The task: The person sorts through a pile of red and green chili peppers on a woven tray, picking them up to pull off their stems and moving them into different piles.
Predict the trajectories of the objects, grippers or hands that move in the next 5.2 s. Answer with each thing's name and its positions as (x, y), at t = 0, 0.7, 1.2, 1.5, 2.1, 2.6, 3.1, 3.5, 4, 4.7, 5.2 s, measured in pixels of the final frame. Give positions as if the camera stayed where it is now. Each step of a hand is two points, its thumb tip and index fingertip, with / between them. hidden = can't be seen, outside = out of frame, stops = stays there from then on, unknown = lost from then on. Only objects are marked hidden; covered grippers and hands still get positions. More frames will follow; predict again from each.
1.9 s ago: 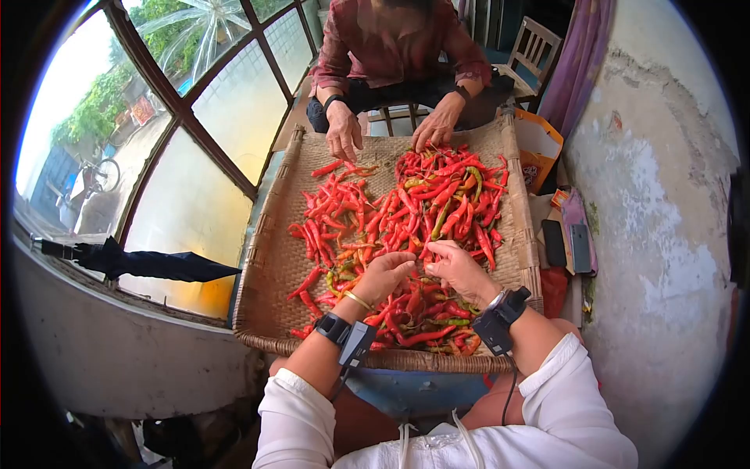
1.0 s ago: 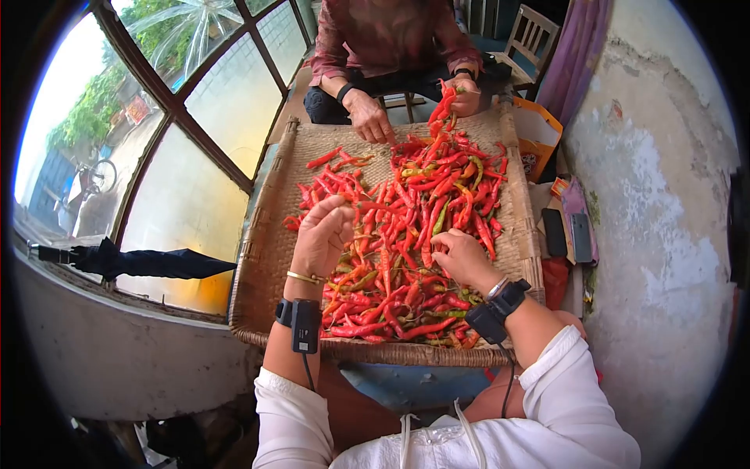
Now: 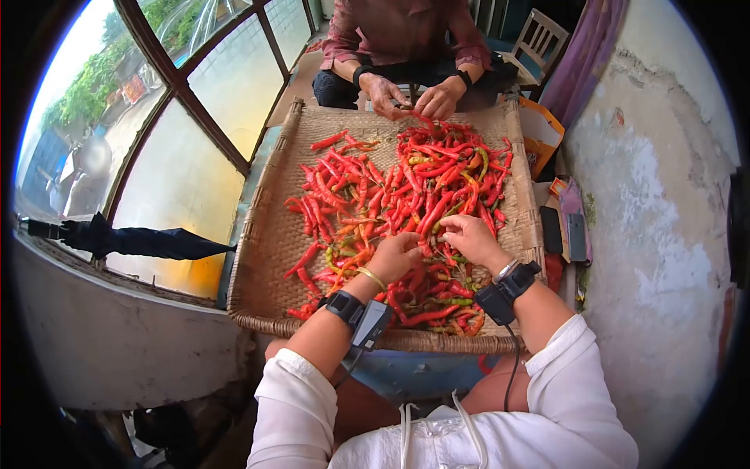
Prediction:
slender red chili pepper: hidden (430, 243) (431, 243) (384, 200) hidden hidden hidden hidden hidden hidden hidden
plump red chili pepper: hidden hidden hidden hidden (420, 238) (406, 203) hidden hidden hidden hidden hidden
small red chili pepper: hidden hidden hidden hidden hidden hidden (415, 258) (415, 223) hidden hidden hidden
curved red chili pepper: hidden hidden hidden hidden hidden hidden hidden hidden hidden (425, 233) (379, 196)
left hand: (419, 249)/(419, 237) (426, 252)/(425, 241) (420, 241)/(422, 246) (373, 196)/(376, 193) (418, 245)/(426, 224) (408, 223)/(410, 229) (412, 246)/(415, 244) (402, 221)/(406, 219) (404, 246)/(403, 217) (416, 253)/(414, 228) (390, 205)/(388, 212)
right hand: (445, 236)/(441, 222) (432, 246)/(429, 240) (425, 266)/(423, 264) (433, 242)/(427, 228) (432, 237)/(430, 231) (440, 218)/(432, 220) (425, 274)/(424, 269) (425, 247)/(416, 242) (431, 256)/(430, 244) (422, 265)/(427, 260) (432, 249)/(440, 248)

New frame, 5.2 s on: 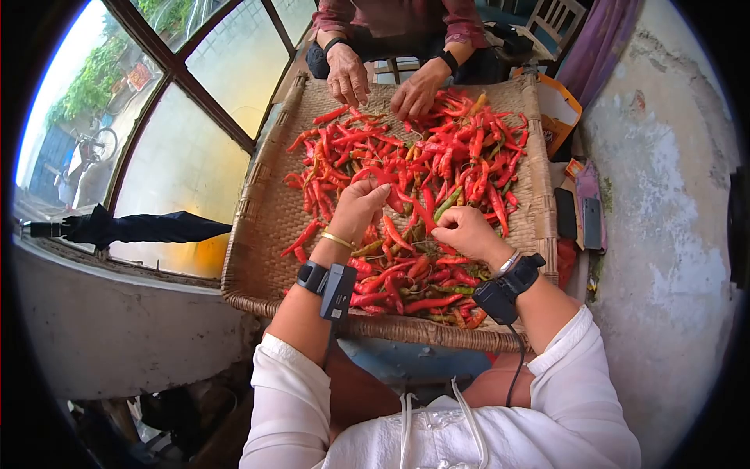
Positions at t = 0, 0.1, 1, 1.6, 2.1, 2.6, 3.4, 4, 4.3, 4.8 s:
yellow-orange chili pepper: hidden hidden hidden (423, 258) (429, 245) (433, 244) hidden hidden hidden hidden
red chili pepper: hidden hidden hidden hidden hidden hidden hidden (428, 246) (402, 203) hidden
left hand: (389, 184)/(387, 191) (375, 182)/(374, 188) (421, 239)/(416, 243) (391, 250)/(403, 234) (392, 209)/(391, 207) (433, 250)/(436, 237) (395, 246)/(390, 241) (425, 254)/(422, 248) (404, 208)/(403, 208) (370, 241)/(361, 235)
right hand: (436, 233)/(444, 232) (436, 243)/(444, 243) (433, 225)/(435, 231) (439, 267)/(437, 255) (444, 251)/(446, 249) (438, 250)/(441, 252) (432, 259)/(430, 246) (435, 247)/(438, 240) (438, 232)/(435, 219) (431, 247)/(427, 236)

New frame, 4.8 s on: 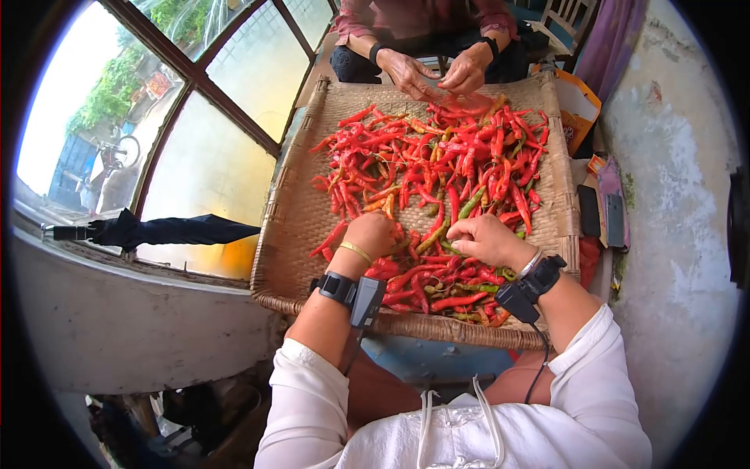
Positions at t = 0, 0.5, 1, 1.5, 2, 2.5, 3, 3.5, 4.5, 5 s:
orange chili pepper: hidden (438, 239) (445, 256) hidden hidden hidden hidden hidden hidden hidden
yellow-green chili pepper: hidden hidden hidden (437, 224) (464, 245) hidden hidden hidden hidden hidden
left hand: (396, 241)/(387, 235) (431, 246)/(435, 230) (410, 246)/(406, 231) (427, 240)/(422, 234) (426, 263)/(422, 257) (427, 260)/(425, 254) (403, 237)/(400, 234) (422, 255)/(422, 243) (417, 292)/(411, 287) (429, 305)/(423, 299)
right hand: (455, 246)/(452, 235) (439, 254)/(436, 245) (460, 267)/(467, 266) (457, 213)/(450, 208) (467, 227)/(461, 231) (459, 286)/(455, 285) (448, 278)/(433, 247) (482, 209)/(467, 211) (491, 251)/(484, 246) (515, 237)/(510, 245)

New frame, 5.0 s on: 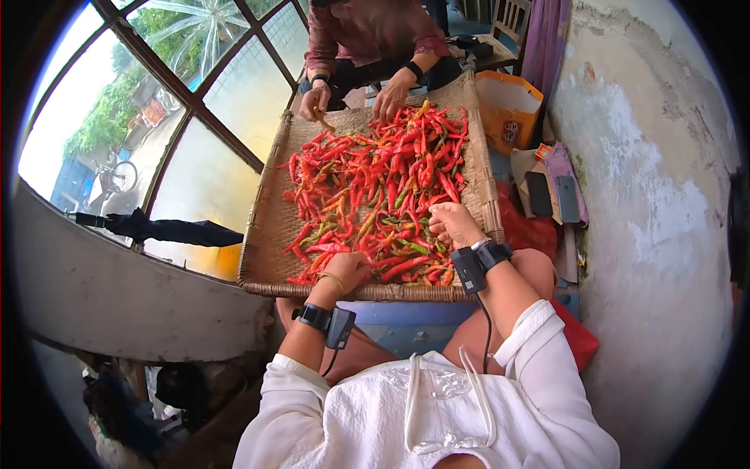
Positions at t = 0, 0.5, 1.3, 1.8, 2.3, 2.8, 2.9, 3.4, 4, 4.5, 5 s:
dark green chili pepper: hidden hidden hidden hidden hidden hidden hidden hidden hidden (391, 200) (361, 133)
left hand: (368, 268)/(365, 265) (366, 249)/(369, 247) (404, 223)/(410, 216) (412, 224)/(407, 222) (348, 149)/(341, 146) (403, 220)/(403, 230) (378, 178)/(385, 184) (413, 241)/(420, 222) (410, 217)/(410, 213) (373, 179)/(378, 186) (363, 162)/(372, 163)
right hand: (432, 206)/(430, 214) (430, 206)/(430, 211) (431, 185)/(425, 187) (413, 212)/(414, 217) (415, 207)/(418, 213) (423, 194)/(422, 197) (425, 192)/(422, 197) (422, 197)/(419, 200) (424, 190)/(421, 197) (425, 188)/(422, 194) (421, 193)/(418, 196)

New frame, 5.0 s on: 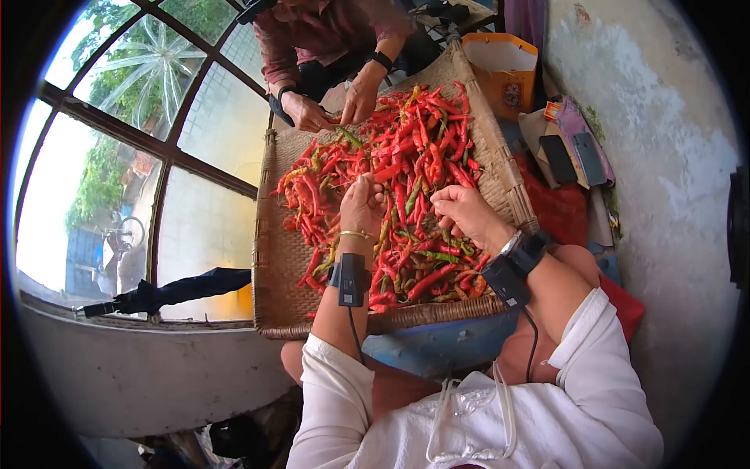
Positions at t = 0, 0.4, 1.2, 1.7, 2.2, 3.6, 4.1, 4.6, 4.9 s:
large light green chili pepper: (414, 195) (414, 195) (368, 166) (341, 164) (341, 164) (341, 164) (341, 164) hidden hidden
left hand: (358, 177)/(368, 175) (336, 145)/(347, 144) (359, 156)/(366, 159) (433, 203)/(418, 197) (432, 204)/(415, 206) (420, 201)/(416, 185) (421, 202)/(417, 186) (396, 214)/(399, 214) (343, 170)/(343, 161)

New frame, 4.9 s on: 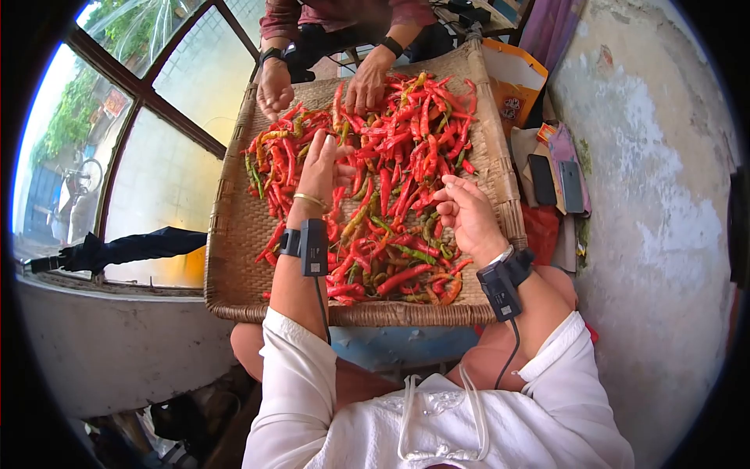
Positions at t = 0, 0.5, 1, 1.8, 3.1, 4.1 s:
long red chili pepper: (403, 278) (403, 278) (403, 278) (428, 293) hidden hidden
bright green chili pepper: (421, 256) (421, 256) (421, 256) (421, 256) (342, 220) hidden
left hand: (335, 142)/(334, 133) (361, 215)/(351, 208) (366, 197)/(362, 203) (392, 290)/(384, 276) (327, 211)/(327, 214) (356, 242)/(357, 240)
right hand: (452, 182)/(445, 178) (439, 191)/(433, 192) (421, 209)/(415, 209) (427, 206)/(421, 209) (358, 225)/(363, 229) (391, 193)/(388, 195)

